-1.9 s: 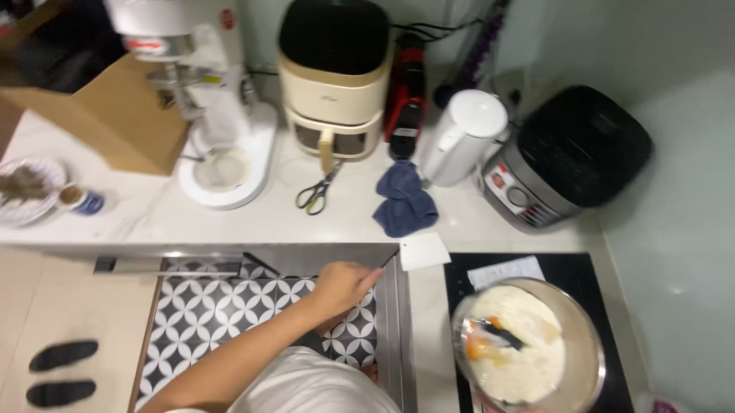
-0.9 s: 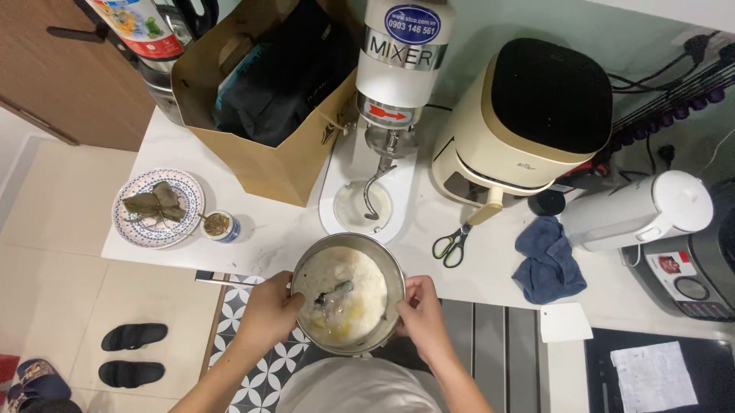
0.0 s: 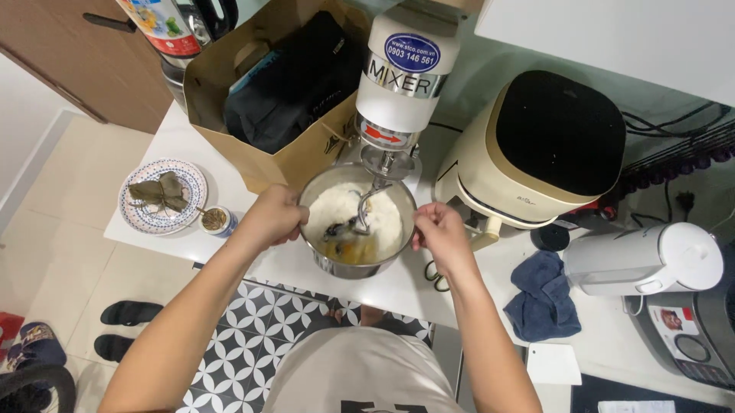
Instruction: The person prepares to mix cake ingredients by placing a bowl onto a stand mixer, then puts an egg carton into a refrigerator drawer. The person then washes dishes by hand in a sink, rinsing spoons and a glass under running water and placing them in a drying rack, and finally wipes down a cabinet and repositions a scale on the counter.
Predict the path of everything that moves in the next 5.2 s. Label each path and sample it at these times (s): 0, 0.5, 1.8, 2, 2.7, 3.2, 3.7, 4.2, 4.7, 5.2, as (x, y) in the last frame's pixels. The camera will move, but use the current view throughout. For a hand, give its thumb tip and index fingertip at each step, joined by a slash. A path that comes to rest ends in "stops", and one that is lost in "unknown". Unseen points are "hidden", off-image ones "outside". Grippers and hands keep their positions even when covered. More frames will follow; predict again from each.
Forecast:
steel mixing bowl with ingredients: (356, 219) (366, 202) stops
white stand mixer: (393, 120) (393, 120) (396, 121) (397, 123) (405, 120) (409, 121) (400, 112) (402, 117) (398, 117) (395, 117)
left hand: (305, 216)/(301, 223) (317, 182)/(319, 174) (453, 50)/(426, 22) (453, 67)/(436, 27) (352, 127)/(349, 133) (344, 134)/(344, 136) (347, 133)/(355, 129) (356, 139)/(358, 136) (349, 145)/(347, 146) (338, 152)/(343, 150)
right hand: (415, 215)/(414, 217) (411, 216)/(415, 218) (430, 198)/(424, 210) (435, 197)/(426, 205) (390, 66)/(403, 21) (391, 59)/(403, 18) (391, 56)/(405, 14) (394, 58)/(409, 17) stops

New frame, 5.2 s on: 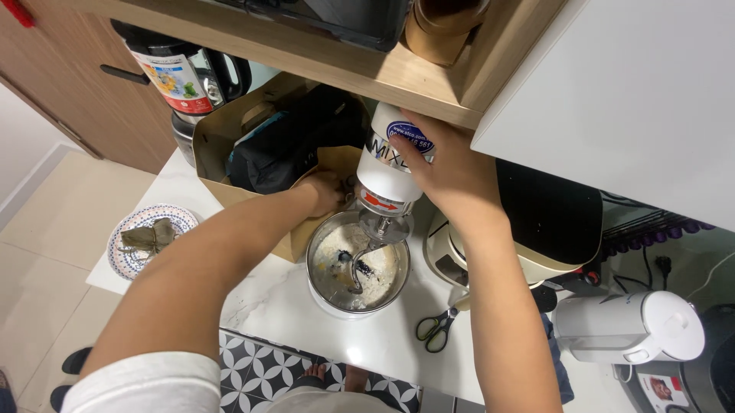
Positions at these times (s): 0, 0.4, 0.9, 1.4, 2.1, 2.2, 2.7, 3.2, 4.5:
white stand mixer: (388, 181) (387, 182) (390, 180) (384, 181) (386, 183) (386, 190) (388, 204) (370, 203) (377, 200)
left hand: (331, 206)/(336, 204) (325, 201)/(334, 195) (339, 172)/(337, 175) (357, 196)/(346, 193) (341, 192)/(347, 193) (329, 211)/(335, 209) (281, 292)/(280, 296) (293, 336)/(275, 332) (354, 264)/(376, 247)
right hand: (391, 141)/(406, 112) (392, 142)/(406, 115) (391, 139)/(406, 110) (388, 138)/(404, 110) (361, 223)/(372, 193) (357, 237)/(364, 207) (365, 265)/(371, 240) (426, 225)/(403, 223) (356, 323)/(362, 328)

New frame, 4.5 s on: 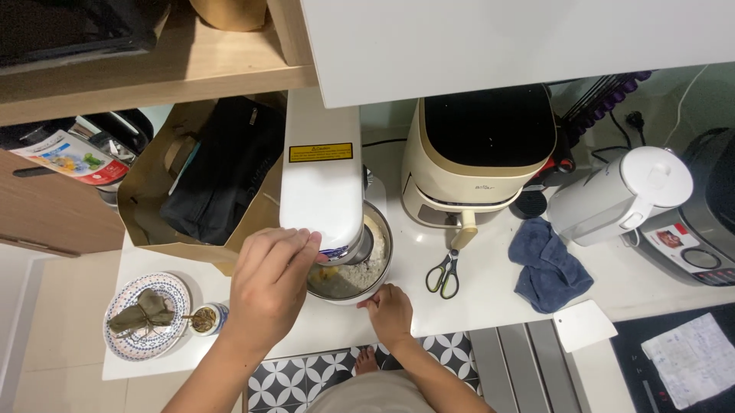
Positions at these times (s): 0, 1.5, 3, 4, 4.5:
white stand mixer: (323, 184) (331, 165) (325, 163) (325, 163) (320, 153)
dark blue towel: (547, 265) (549, 252) (341, 368) (329, 319) (333, 312)
left hand: (307, 260)/(317, 235) (378, 201)/(338, 151) (368, 354)/(364, 316) (352, 315)/(310, 294) (356, 306)/(316, 276)
right hand: (366, 303)/(373, 304) (524, 272)/(542, 271) (372, 346)/(365, 316) (317, 243)/(317, 202) (293, 206)/(279, 171)

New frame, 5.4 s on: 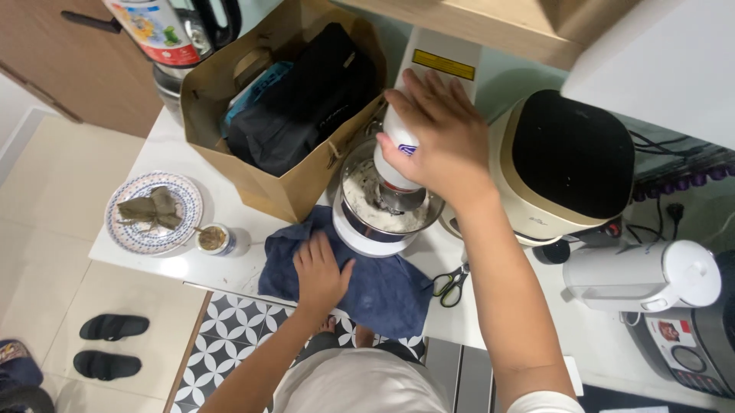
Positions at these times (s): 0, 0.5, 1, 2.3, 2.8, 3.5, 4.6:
white stand mixer: (425, 115) (424, 113) (426, 118) (427, 134) stops
left hand: (360, 267)/(335, 239) (415, 286)/(413, 262) (323, 244)/(319, 216) (313, 293)/(292, 282) (312, 291)/(290, 282) (371, 317)/(370, 294) (312, 309)/(293, 279)
right hand: (382, 135)/(394, 92) (382, 133)/(393, 90) (384, 138)/(393, 96) (443, 149)/(428, 154) (437, 163)/(442, 150) (423, 139)/(427, 138) (420, 138)/(422, 128)

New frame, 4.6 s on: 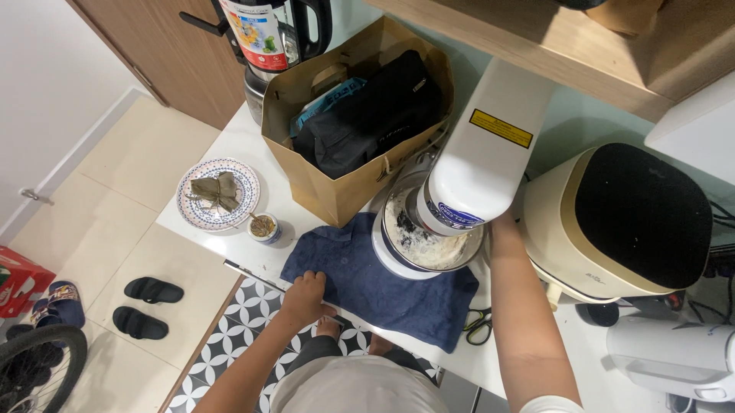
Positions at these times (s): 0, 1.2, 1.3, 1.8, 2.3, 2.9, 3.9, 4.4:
right hand: (470, 171)/(473, 162) (481, 248)/(480, 238) (481, 247)/(479, 237) (485, 175)/(480, 170) (486, 174)/(480, 169) (482, 179)/(483, 174) (484, 176)/(482, 171) (487, 173)/(484, 169)

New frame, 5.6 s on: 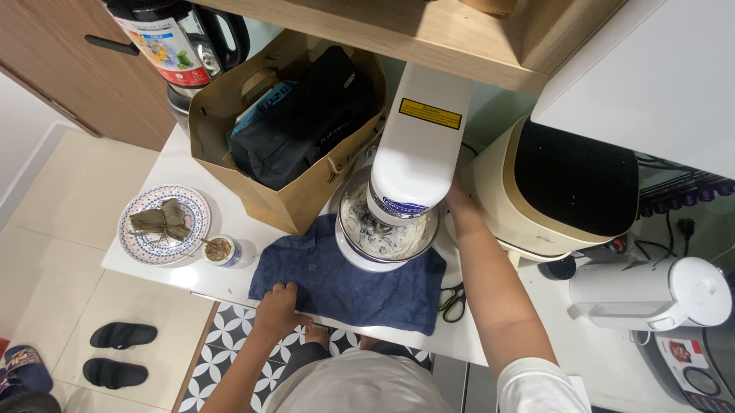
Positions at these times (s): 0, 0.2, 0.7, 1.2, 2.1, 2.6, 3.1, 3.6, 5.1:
right hand: (425, 162)/(426, 152) (424, 162)/(425, 156) (425, 163)/(425, 156) (424, 161)/(426, 152) (425, 165)/(425, 159) (424, 165)/(424, 161) (415, 169)/(411, 163) (420, 162)/(413, 157) (421, 164)/(425, 156)

